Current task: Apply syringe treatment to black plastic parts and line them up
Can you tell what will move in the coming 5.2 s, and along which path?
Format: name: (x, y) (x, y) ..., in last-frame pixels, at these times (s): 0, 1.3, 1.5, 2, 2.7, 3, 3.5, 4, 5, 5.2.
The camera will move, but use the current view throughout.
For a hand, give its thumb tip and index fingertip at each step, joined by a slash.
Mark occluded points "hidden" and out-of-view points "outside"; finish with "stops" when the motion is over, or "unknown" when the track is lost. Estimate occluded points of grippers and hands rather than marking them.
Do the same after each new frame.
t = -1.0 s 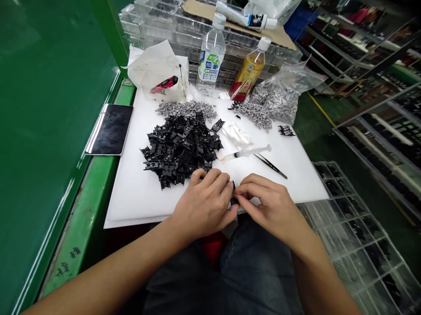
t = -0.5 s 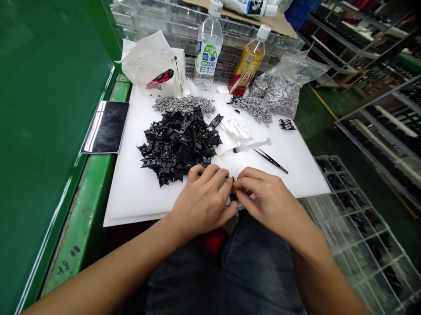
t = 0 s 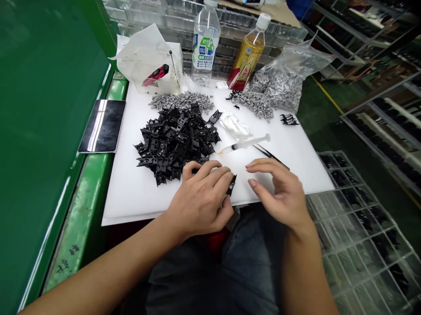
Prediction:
clear syringe with orange tip: (244, 144) (244, 144) (244, 144) (244, 144) (244, 144) (244, 144) (244, 144) (244, 144) (282, 163) (281, 167)
black plastic part: (232, 185) (231, 184) (234, 182) (235, 181) (289, 132) (290, 125) stops
black plastic part: hidden hidden hidden hidden hidden hidden hidden (209, 175) (231, 186) (231, 185)
left hand: (229, 194)/(234, 178) (228, 190)/(228, 188) (228, 190)/(229, 187) (224, 186)/(229, 183) (229, 189)/(234, 189) (228, 189)/(233, 191) (233, 204)/(229, 205) (232, 213)/(223, 219) (235, 197)/(228, 172) (234, 195)/(225, 176)
right hand: (253, 180)/(249, 173) (243, 187)/(231, 180) (242, 186)/(241, 168) (242, 184)/(243, 171) (300, 133)/(299, 128) (299, 129)/(296, 125) (261, 163)/(256, 159) (217, 180)/(222, 185) (268, 169)/(269, 176) (266, 175)/(268, 181)

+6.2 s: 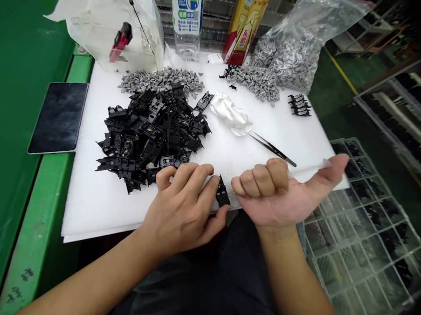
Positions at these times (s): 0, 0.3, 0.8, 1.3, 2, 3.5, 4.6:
clear syringe with orange tip: (293, 174) (291, 181) (289, 181) (290, 181) (292, 182) (291, 189) (286, 183)
right hand: (360, 154)/(285, 189) (357, 163)/(285, 192) (356, 164)/(286, 194) (358, 166)/(286, 193) (362, 168)/(288, 195) (366, 181)/(288, 202) (356, 168)/(283, 198)

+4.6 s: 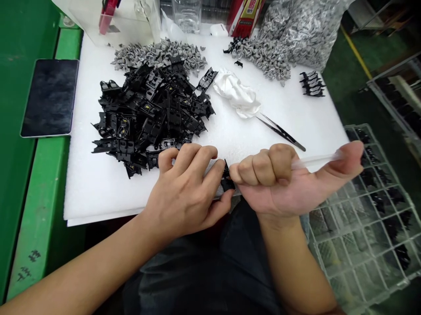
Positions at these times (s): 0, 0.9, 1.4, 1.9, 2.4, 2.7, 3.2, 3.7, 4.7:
clear syringe with orange tip: (296, 164) (295, 165) (296, 166) (297, 166) (299, 168) (291, 176) (296, 174) (298, 173) (241, 125)
left hand: (229, 191)/(221, 167) (230, 192)/(222, 168) (228, 192)/(222, 167) (230, 191)/(222, 167) (230, 192)/(221, 167) (230, 191)/(221, 167) (230, 191)/(222, 168) (231, 192)/(222, 169) (224, 190)/(215, 174)
right hand: (387, 138)/(292, 180) (395, 161)/(289, 181) (400, 152)/(291, 181) (400, 152)/(294, 182) (410, 157)/(295, 184) (379, 150)/(293, 195) (389, 156)/(293, 188) (420, 160)/(292, 189) outside/(201, 27)

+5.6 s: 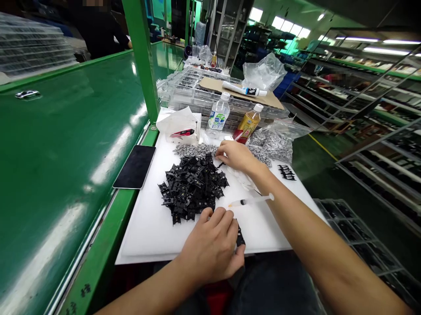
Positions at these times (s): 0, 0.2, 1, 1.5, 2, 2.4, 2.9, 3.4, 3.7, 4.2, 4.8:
right hand: (217, 158)/(216, 160) (232, 150)/(230, 154) (265, 221)/(263, 220) (264, 225)/(264, 225) (250, 234)/(247, 234) (249, 233)/(247, 235) (249, 234)/(249, 239) (248, 233)/(250, 241) (250, 234)/(247, 236) (278, 181)/(274, 178) (274, 175)/(271, 176)

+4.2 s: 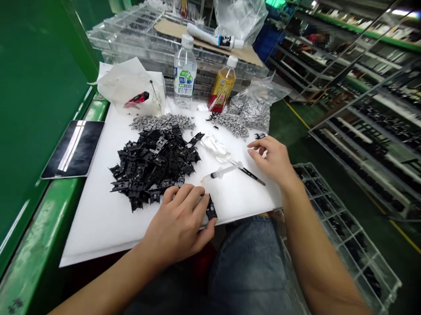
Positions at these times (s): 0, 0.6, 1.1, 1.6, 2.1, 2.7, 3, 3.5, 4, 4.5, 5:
black plastic part: (211, 209) (211, 210) (211, 209) (213, 209) (212, 208) (212, 206) (212, 207) (211, 207) (214, 205) (215, 205) (269, 157)
left hand: (213, 217)/(209, 201) (213, 217)/(209, 202) (214, 218)/(210, 202) (215, 219)/(210, 203) (215, 219)/(210, 203) (211, 217)/(211, 204) (208, 214)/(209, 212) (209, 215)/(210, 213) (210, 214)/(211, 213) (206, 213)/(212, 210) (208, 212)/(213, 206)
right hand: (251, 151)/(248, 149) (248, 145)/(245, 147) (233, 188)/(233, 191) (222, 208)/(223, 212) (215, 209)/(210, 212) (222, 210)/(214, 194) (226, 209)/(215, 202) (227, 210)/(211, 204) (225, 207)/(216, 192) (226, 205)/(223, 192) (277, 162)/(276, 152)

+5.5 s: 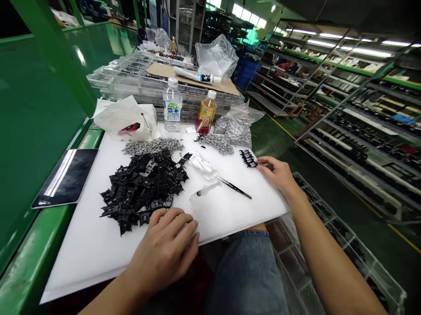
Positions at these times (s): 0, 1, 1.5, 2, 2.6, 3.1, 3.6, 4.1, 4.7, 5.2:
clear syringe with orange tip: (207, 189) (207, 189) (207, 189) (207, 189) (207, 189) (207, 189) (270, 188) (245, 198) (247, 201) (239, 207)
black plastic part: hidden hidden hidden hidden hidden (198, 225) (208, 223) (205, 228) stops
left hand: (196, 232)/(201, 229) (196, 234)/(199, 236) (196, 233)/(198, 234) (198, 239)/(202, 241) (204, 276)/(185, 286) (197, 238)/(192, 245) (200, 239)/(205, 223) (200, 233)/(200, 231) (208, 240)/(204, 217) (207, 240)/(203, 218)
right hand: (259, 166)/(257, 161) (243, 162)/(237, 153) (246, 163)/(240, 154) (285, 168)/(277, 160) (173, 215)/(169, 211) (209, 217)/(209, 212) (253, 187)/(252, 186) (231, 207)/(232, 204) (267, 182)/(245, 209) (241, 189)/(241, 217)

